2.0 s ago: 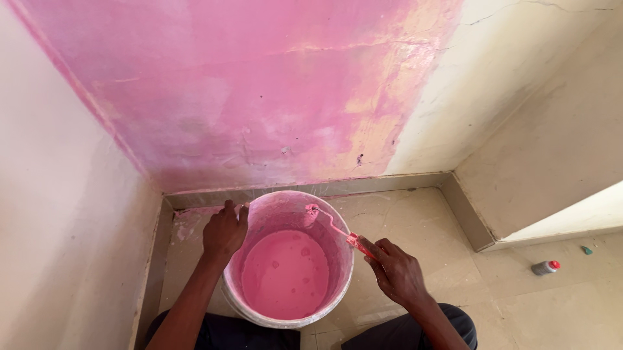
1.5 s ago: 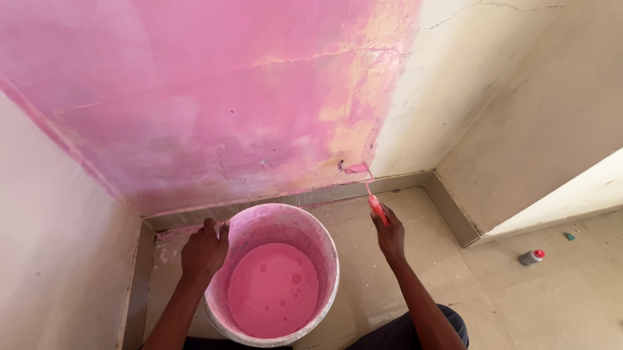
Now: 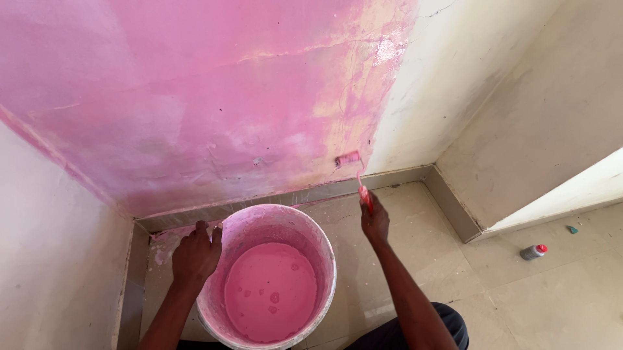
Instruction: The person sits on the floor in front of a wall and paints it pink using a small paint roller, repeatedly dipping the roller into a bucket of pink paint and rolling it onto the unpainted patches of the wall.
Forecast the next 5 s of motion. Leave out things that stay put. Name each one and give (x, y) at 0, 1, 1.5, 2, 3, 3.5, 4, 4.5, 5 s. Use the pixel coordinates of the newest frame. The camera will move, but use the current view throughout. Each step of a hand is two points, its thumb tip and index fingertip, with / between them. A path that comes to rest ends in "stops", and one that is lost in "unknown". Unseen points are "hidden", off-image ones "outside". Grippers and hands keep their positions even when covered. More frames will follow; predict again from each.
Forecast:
small paint roller with red handle: (362, 187) (340, 183) (344, 180) (382, 106) (361, 87) (338, 186) (340, 124) (337, 149) (334, 185)
right hand: (361, 197)/(367, 185) (331, 194)/(333, 200) (333, 189)/(334, 194) (373, 123)/(372, 134) (353, 110)/(356, 120) (331, 197)/(339, 201) (335, 142)/(341, 147) (331, 166)/(342, 166) (329, 196)/(335, 203)

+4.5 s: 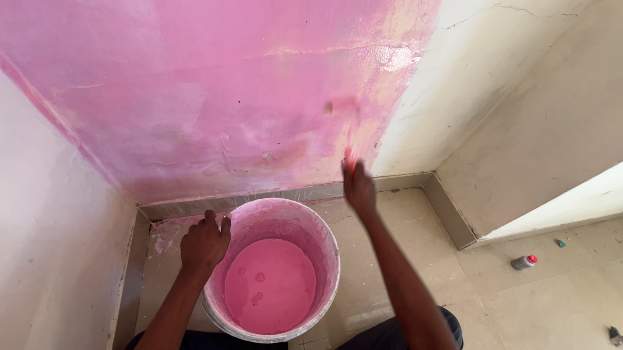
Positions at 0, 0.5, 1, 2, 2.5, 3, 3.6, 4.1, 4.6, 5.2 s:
small paint roller with red handle: (349, 149) (343, 184) (368, 104) (364, 149) (381, 125) (400, 97) (449, 12) (367, 157) (387, 94) (390, 78)
right hand: (343, 165)/(353, 165) (337, 194)/(343, 202) (375, 123)/(356, 124) (364, 160)/(359, 168) outside (397, 111)/(400, 125) (442, 14)/(443, 40) (362, 167)/(365, 178) (383, 110)/(383, 121) (382, 95)/(389, 100)

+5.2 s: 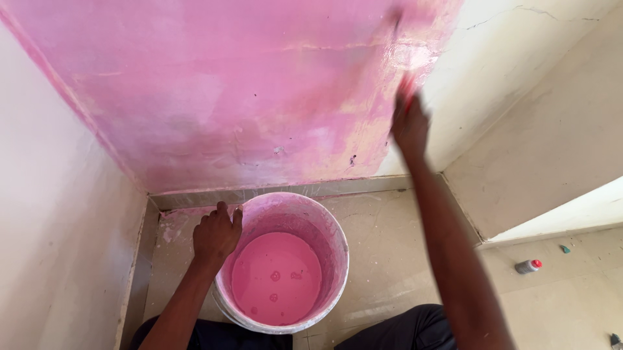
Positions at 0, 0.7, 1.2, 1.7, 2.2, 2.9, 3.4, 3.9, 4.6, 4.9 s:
small paint roller with red handle: (408, 77) (359, 184) (360, 198) (363, 185) (387, 148) (369, 119) (345, 172) (371, 91) (357, 136) (394, 61)
right hand: (399, 94)/(405, 99) (354, 188)/(360, 193) (356, 202)/(362, 208) (358, 195)/(366, 192) (381, 174)/(396, 158) (367, 151)/(380, 128) (343, 197)/(356, 176) (363, 124)/(384, 99) (348, 162)/(366, 141) (386, 94)/(408, 69)

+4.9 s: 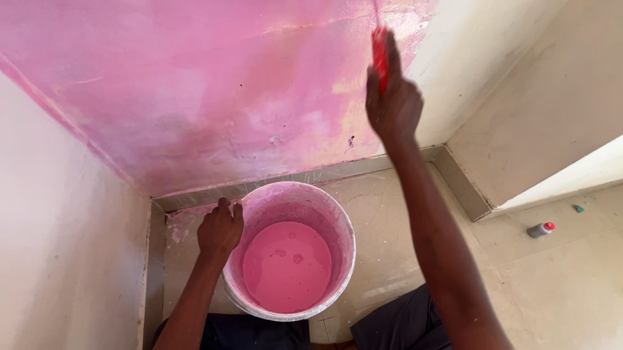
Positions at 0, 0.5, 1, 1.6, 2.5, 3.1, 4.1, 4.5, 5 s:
small paint roller with red handle: (379, 30) (349, 144) (374, 47) (349, 147) (355, 124) (366, 69) (398, 35) outside (379, 102)
left hand: (237, 205)/(225, 203) (237, 204)/(225, 205) (238, 205)/(225, 205) (238, 206)/(226, 206) (322, 170)/(309, 158) (369, 95)/(360, 106) (407, 64)/(386, 59) (415, 12)/(396, 14) (386, 122)/(373, 126)
right hand: (374, 68)/(395, 38) (346, 167)/(358, 144) (372, 80)/(389, 50) (347, 171)/(356, 146) (348, 150)/(369, 125) (356, 160)/(374, 138) (368, 246)/(365, 240) stops

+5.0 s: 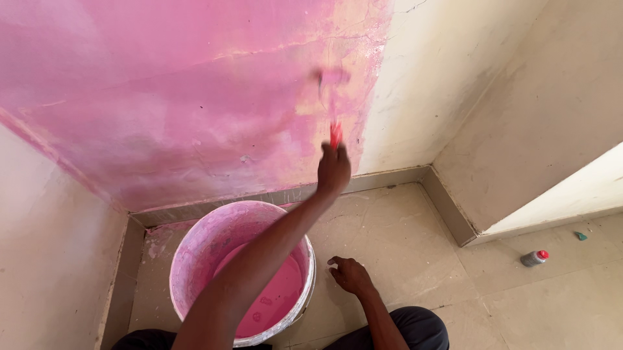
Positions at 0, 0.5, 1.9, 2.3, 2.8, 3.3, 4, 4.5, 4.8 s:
small paint roller with red handle: (336, 123) (363, 13) (334, 146) (342, 5) (310, 125) (287, 13) (266, 134) (246, 116) (233, 103)
left hand: (342, 143)/(333, 147) (368, 45)/(352, 46) (341, 159)/(340, 170) (349, 26)/(342, 30) (316, 146)/(314, 154) (298, 21)/(301, 30) (271, 149)/(272, 159) unknown

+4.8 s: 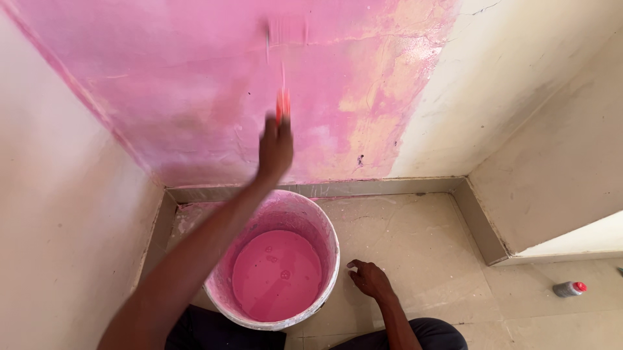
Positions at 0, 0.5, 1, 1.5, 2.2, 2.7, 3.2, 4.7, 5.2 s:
small paint roller with red handle: (283, 92) (291, 50) (293, 92) (294, 86) (295, 1) (310, 114) (324, 26) (375, 29) (351, 101)
left hand: (287, 114)/(285, 124) (296, 84)/(297, 97) (296, 121)/(297, 132) (299, 115)/(300, 125) (301, 38)/(301, 48) (315, 134)/(313, 136) (331, 59)/(326, 61) (390, 62)/(380, 74) (350, 121)/(366, 125)

